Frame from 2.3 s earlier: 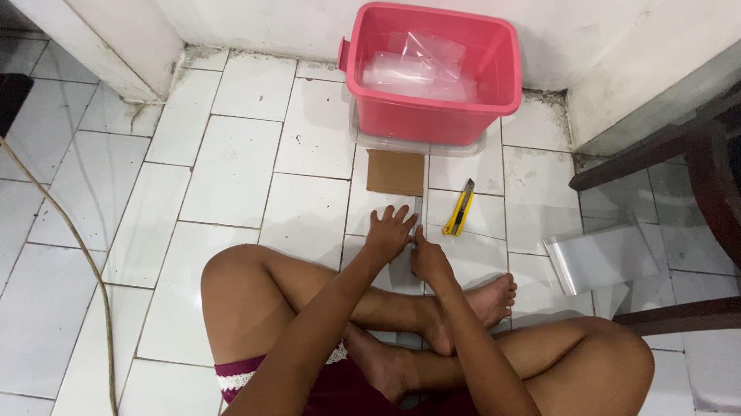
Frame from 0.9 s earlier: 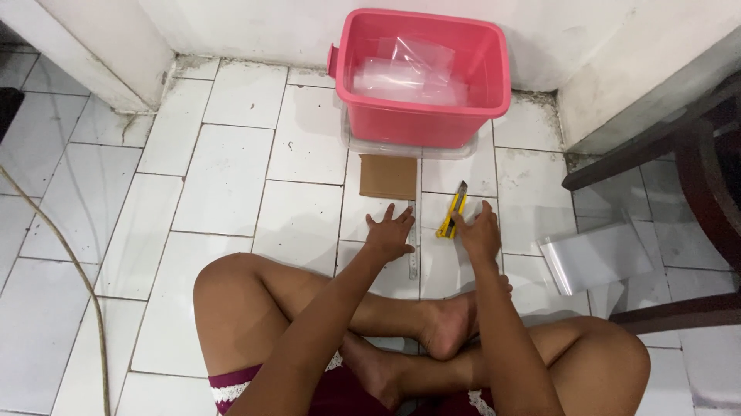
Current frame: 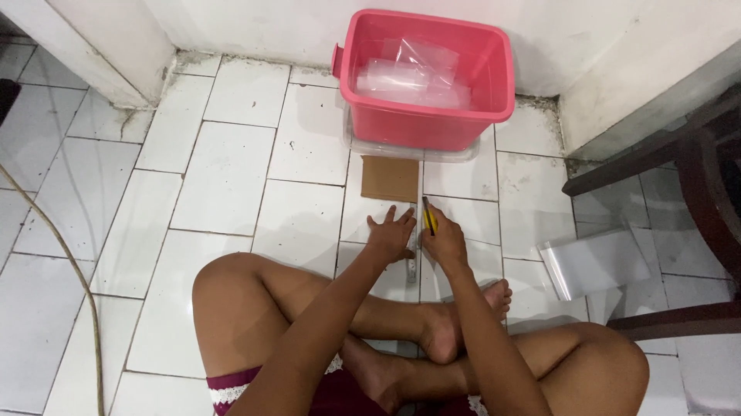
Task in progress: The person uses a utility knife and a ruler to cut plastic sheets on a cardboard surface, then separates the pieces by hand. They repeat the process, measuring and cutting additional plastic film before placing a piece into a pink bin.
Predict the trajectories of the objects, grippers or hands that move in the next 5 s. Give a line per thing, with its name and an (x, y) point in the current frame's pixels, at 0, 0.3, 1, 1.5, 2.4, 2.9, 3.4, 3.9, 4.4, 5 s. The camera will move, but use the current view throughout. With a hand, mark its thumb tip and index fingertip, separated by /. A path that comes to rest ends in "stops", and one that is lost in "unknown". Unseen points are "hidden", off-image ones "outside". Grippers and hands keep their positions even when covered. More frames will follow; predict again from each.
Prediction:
yellow utility knife: (430, 216) (423, 215) (424, 256) (431, 220) (423, 259) (429, 214) (422, 236) (419, 262) (421, 213) (457, 216)
left hand: (412, 255)/(412, 222) (410, 254)/(413, 222) (412, 256)/(413, 222) (411, 254)/(413, 220) (411, 255)/(412, 221) (409, 255)/(412, 222) (409, 255)/(412, 222) (410, 256)/(412, 222) (407, 254)/(412, 222) (404, 250)/(393, 215)
right hand: (428, 228)/(430, 205) (426, 225)/(424, 203) (429, 272)/(426, 251) (434, 232)/(433, 212) (427, 277)/(425, 254) (429, 228)/(429, 207) (424, 252)/(419, 232) (424, 278)/(422, 252) (422, 226)/(422, 202) (450, 233)/(466, 210)

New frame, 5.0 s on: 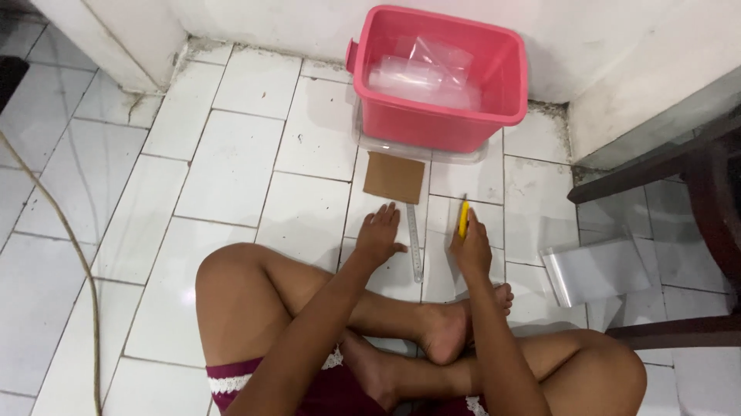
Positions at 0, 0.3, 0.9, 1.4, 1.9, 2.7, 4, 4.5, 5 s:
clear plastic piece: hidden hidden (387, 227) (398, 233) (402, 217) (400, 223) (397, 225) (391, 246) (393, 237)
left hand: (407, 249)/(398, 214) (393, 239)/(391, 223) (381, 230)/(378, 227) (391, 224)/(391, 226) (381, 223)/(380, 217) (377, 218)/(379, 215) (378, 223)/(381, 225) (370, 237)/(372, 244) (376, 232)/(373, 211)
right hand: (455, 234)/(471, 212) (457, 238)/(481, 217) (441, 241)/(445, 216) (399, 254)/(413, 218) (425, 228)/(424, 225) (428, 222)/(424, 226) (420, 229)/(419, 223) (412, 241)/(413, 240) (416, 235)/(414, 239)

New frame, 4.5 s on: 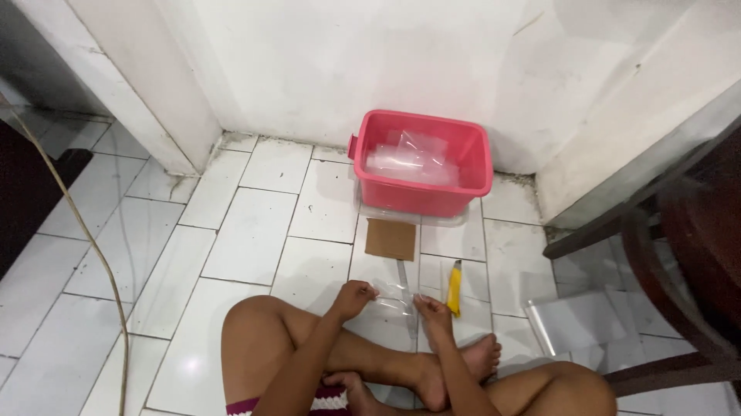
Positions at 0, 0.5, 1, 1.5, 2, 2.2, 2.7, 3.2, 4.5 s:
clear plastic piece: (394, 300) (396, 292) (403, 306) (412, 294) (427, 238) (455, 172) (445, 138) (433, 143) (433, 143)
left hand: (374, 292)/(376, 299) (380, 288)/(376, 266) (388, 338)/(378, 268) (391, 298)/(381, 267) (398, 327)/(382, 266) (397, 327)/(381, 265) (390, 332)/(384, 265) (391, 330)/(384, 264) (395, 327)/(383, 267)
right hand: (414, 297)/(415, 296) (418, 291)/(415, 294) (425, 295)/(421, 295) (413, 306)/(416, 299) (454, 232)/(450, 257) (467, 180)/(461, 199) (456, 133)/(457, 140) (453, 128)/(488, 115) (438, 300)/(453, 275)

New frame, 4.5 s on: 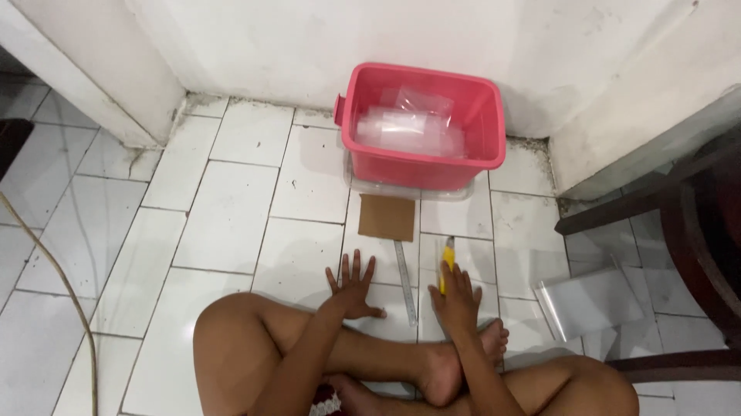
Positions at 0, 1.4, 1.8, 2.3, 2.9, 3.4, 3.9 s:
roll of clear plastic film: (591, 302) (591, 302) (591, 302) (591, 302) (558, 300) (557, 303) (548, 304)
left hand: (386, 318)/(373, 258) (402, 292)/(395, 256) (385, 269)/(359, 241) (398, 281)/(372, 247) (394, 281)/(385, 247) (387, 275)/(384, 253) (380, 273)/(371, 247)
right hand: (430, 289)/(444, 263) (411, 290)/(418, 283) (409, 300)/(417, 296) (404, 283)/(414, 262) (403, 292)/(398, 270) (427, 282)/(419, 276) (456, 267)/(490, 258)

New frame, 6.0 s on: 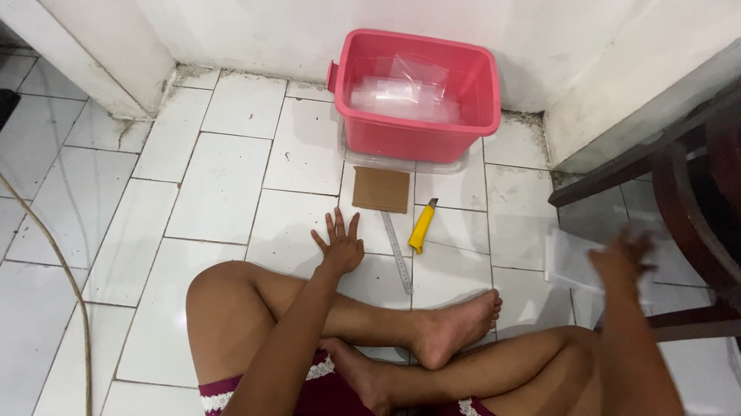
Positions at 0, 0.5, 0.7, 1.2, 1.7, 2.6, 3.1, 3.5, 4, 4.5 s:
metal ruler: (396, 252) (396, 252) (396, 252) (396, 252) (396, 252) (389, 252) (395, 261) (406, 269) (444, 238) (409, 252)
right hand: (588, 254)/(631, 224) (553, 274)/(559, 253) (543, 259)/(559, 237) (477, 251)/(493, 229) (440, 249)/(443, 231) (403, 281)/(414, 285) (422, 285)/(433, 291) (445, 285)/(446, 287) (459, 276)/(455, 269) (408, 288)/(417, 260)

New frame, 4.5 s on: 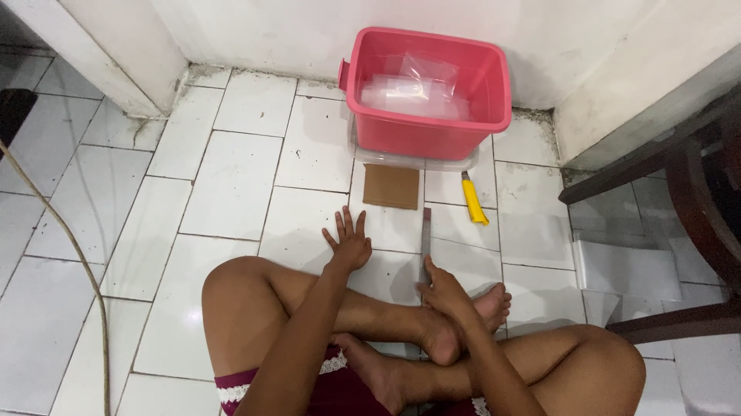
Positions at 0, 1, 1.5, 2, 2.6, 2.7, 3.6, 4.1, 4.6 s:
left hand: (367, 238)/(362, 213) (367, 240)/(363, 213) (366, 239)/(362, 213) (366, 239)/(363, 213) (366, 240)/(363, 213) (365, 239)/(362, 213) (366, 239)/(363, 213) (384, 230)/(382, 205) (404, 239)/(412, 226)
right hand: (419, 283)/(428, 256) (406, 279)/(416, 248) stops

